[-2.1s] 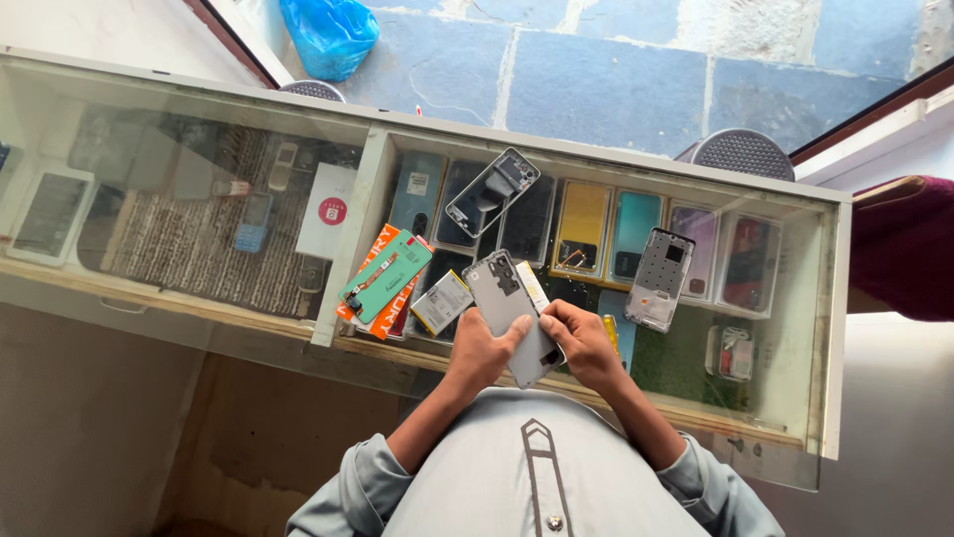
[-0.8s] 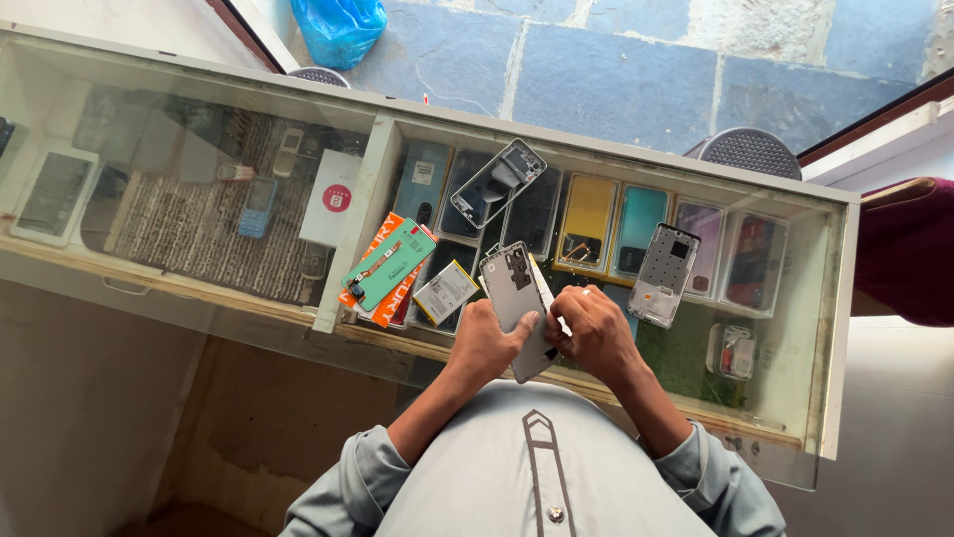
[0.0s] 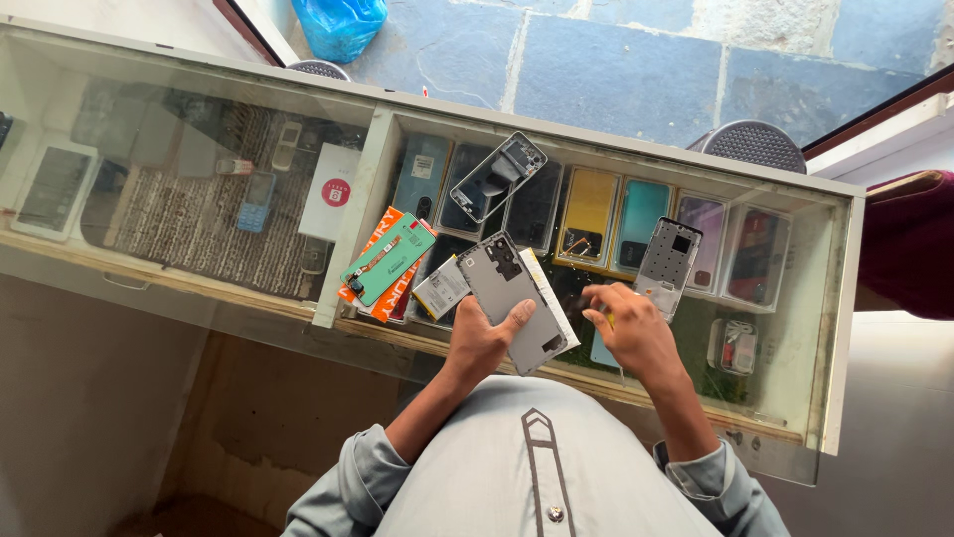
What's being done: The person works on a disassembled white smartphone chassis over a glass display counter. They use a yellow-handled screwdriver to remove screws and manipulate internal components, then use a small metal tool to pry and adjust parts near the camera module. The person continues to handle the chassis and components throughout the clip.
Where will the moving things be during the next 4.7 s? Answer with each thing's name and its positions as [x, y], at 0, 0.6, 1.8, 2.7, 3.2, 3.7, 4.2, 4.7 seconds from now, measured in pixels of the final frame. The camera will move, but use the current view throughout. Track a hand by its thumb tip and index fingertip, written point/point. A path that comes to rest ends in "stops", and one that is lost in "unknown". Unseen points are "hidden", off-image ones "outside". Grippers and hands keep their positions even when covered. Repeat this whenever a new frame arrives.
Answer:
right hand: [583, 308]/[591, 296] [549, 309]/[549, 313] [551, 309]/[549, 317] [553, 304]/[555, 314] [551, 310]/[552, 316] [550, 299]/[549, 312] [548, 294]/[556, 310] [551, 304]/[555, 313]

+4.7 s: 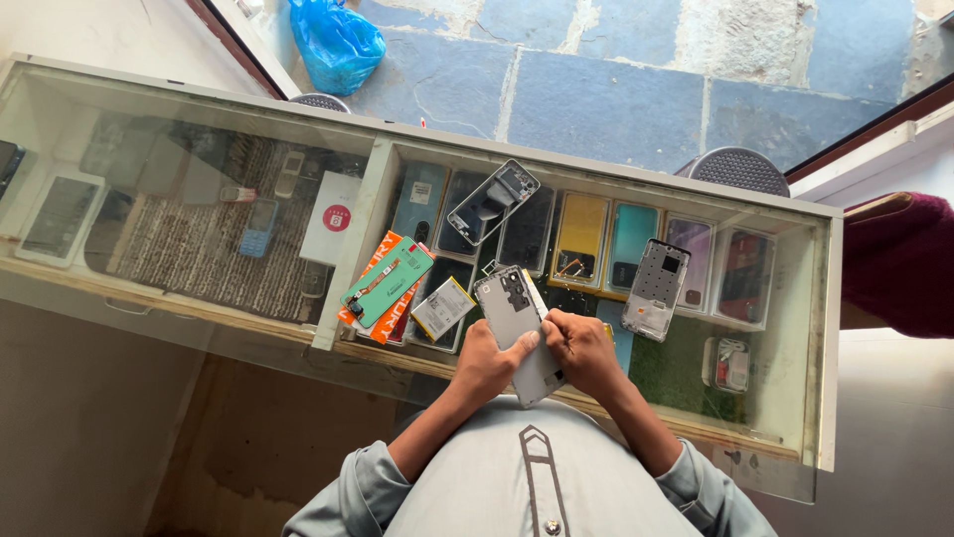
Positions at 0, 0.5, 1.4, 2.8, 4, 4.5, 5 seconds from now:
right hand: [546, 322]/[551, 332] [542, 326]/[548, 332] [540, 324]/[540, 326] [538, 330]/[553, 338] [548, 324]/[543, 332] [544, 316]/[543, 337] [539, 325]/[537, 346]

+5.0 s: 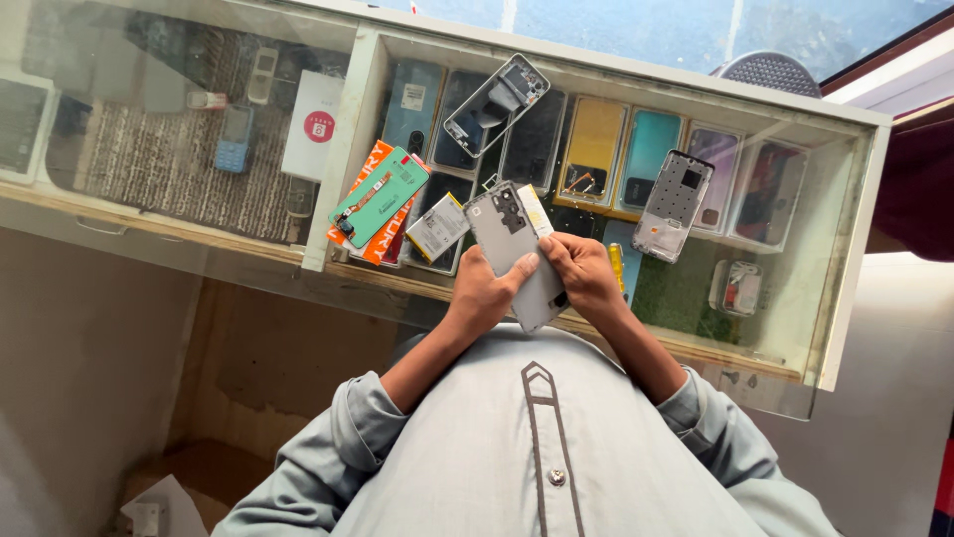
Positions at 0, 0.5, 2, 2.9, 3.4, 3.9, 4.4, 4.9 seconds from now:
right hand: [545, 240]/[542, 264] [545, 244]/[539, 251] [546, 236]/[547, 232] [548, 231]/[550, 232] [544, 235]/[554, 236] [572, 217]/[575, 214] [564, 223]/[569, 225] [572, 210]/[561, 217]

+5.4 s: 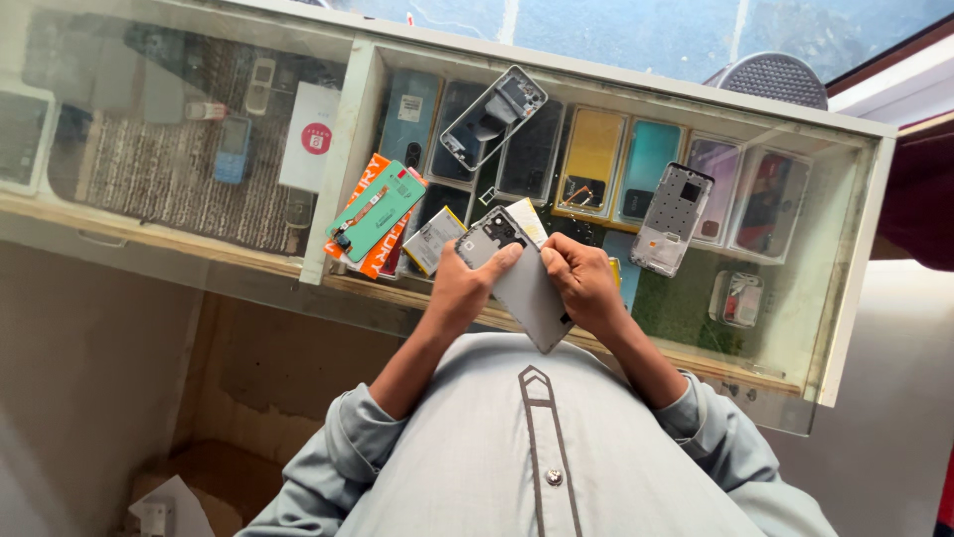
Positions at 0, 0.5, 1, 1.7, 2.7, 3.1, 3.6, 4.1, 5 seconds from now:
left hand: [514, 251]/[514, 252] [516, 245]/[507, 247] [522, 249]/[513, 249] [523, 248]/[514, 250] [519, 251]/[501, 255] [523, 252]/[511, 254] [539, 257]/[529, 246] [523, 245]/[523, 241] [523, 246]/[523, 241]
right hand: [546, 251]/[548, 264] [544, 247]/[544, 260] [538, 239]/[545, 264] [538, 240]/[540, 249] [539, 260]/[539, 252] [540, 254]/[550, 246] [564, 180]/[567, 185] [613, 229]/[605, 226] [621, 220]/[609, 250]

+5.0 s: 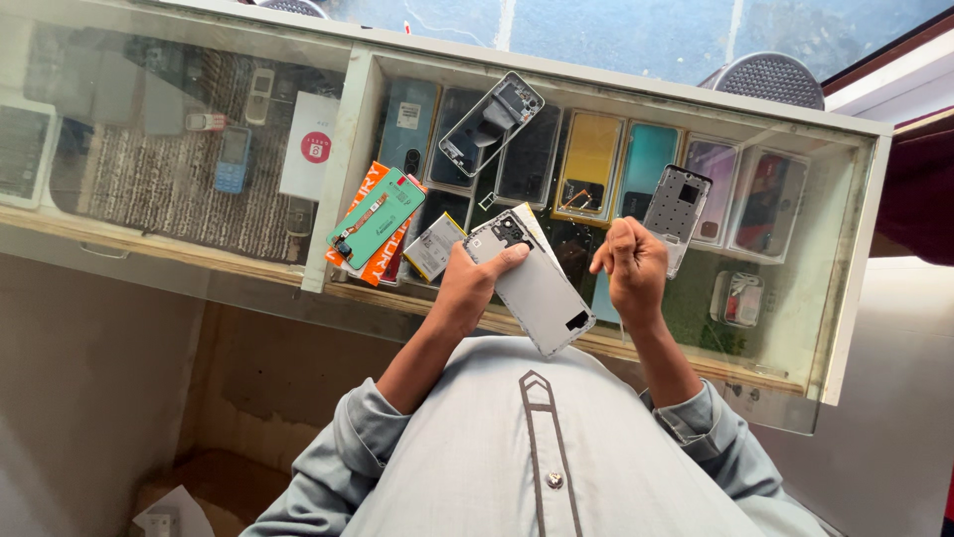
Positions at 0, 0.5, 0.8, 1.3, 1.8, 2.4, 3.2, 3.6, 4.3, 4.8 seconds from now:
left hand: [522, 251]/[522, 246] [521, 248]/[520, 246] [515, 246]/[514, 242] [522, 246]/[520, 246] [534, 243]/[527, 248] [537, 248]/[531, 246] [535, 250]/[529, 247] [544, 250]/[536, 243] [536, 247]/[512, 242] [537, 255]/[526, 247]
right hand: [619, 223]/[609, 253] [603, 244]/[592, 232] [594, 252]/[586, 232] [586, 248]/[585, 236] [562, 239]/[551, 243] [549, 234]/[557, 258] [555, 246]/[551, 240] [553, 227]/[557, 237] [550, 226]/[552, 235] [542, 231]/[553, 241]

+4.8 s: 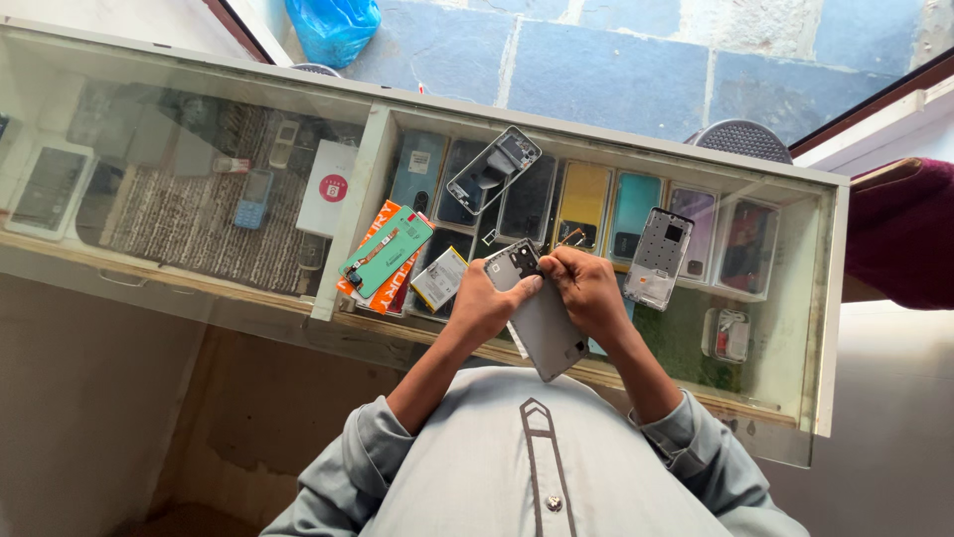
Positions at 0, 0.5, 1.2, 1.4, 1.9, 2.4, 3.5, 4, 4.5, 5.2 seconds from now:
right hand: [542, 260]/[552, 270] [549, 256]/[556, 273] [543, 260]/[551, 277] [552, 256]/[545, 275] [572, 266]/[580, 267] [553, 262]/[551, 272] [549, 253]/[550, 261] [542, 254]/[544, 265] stops

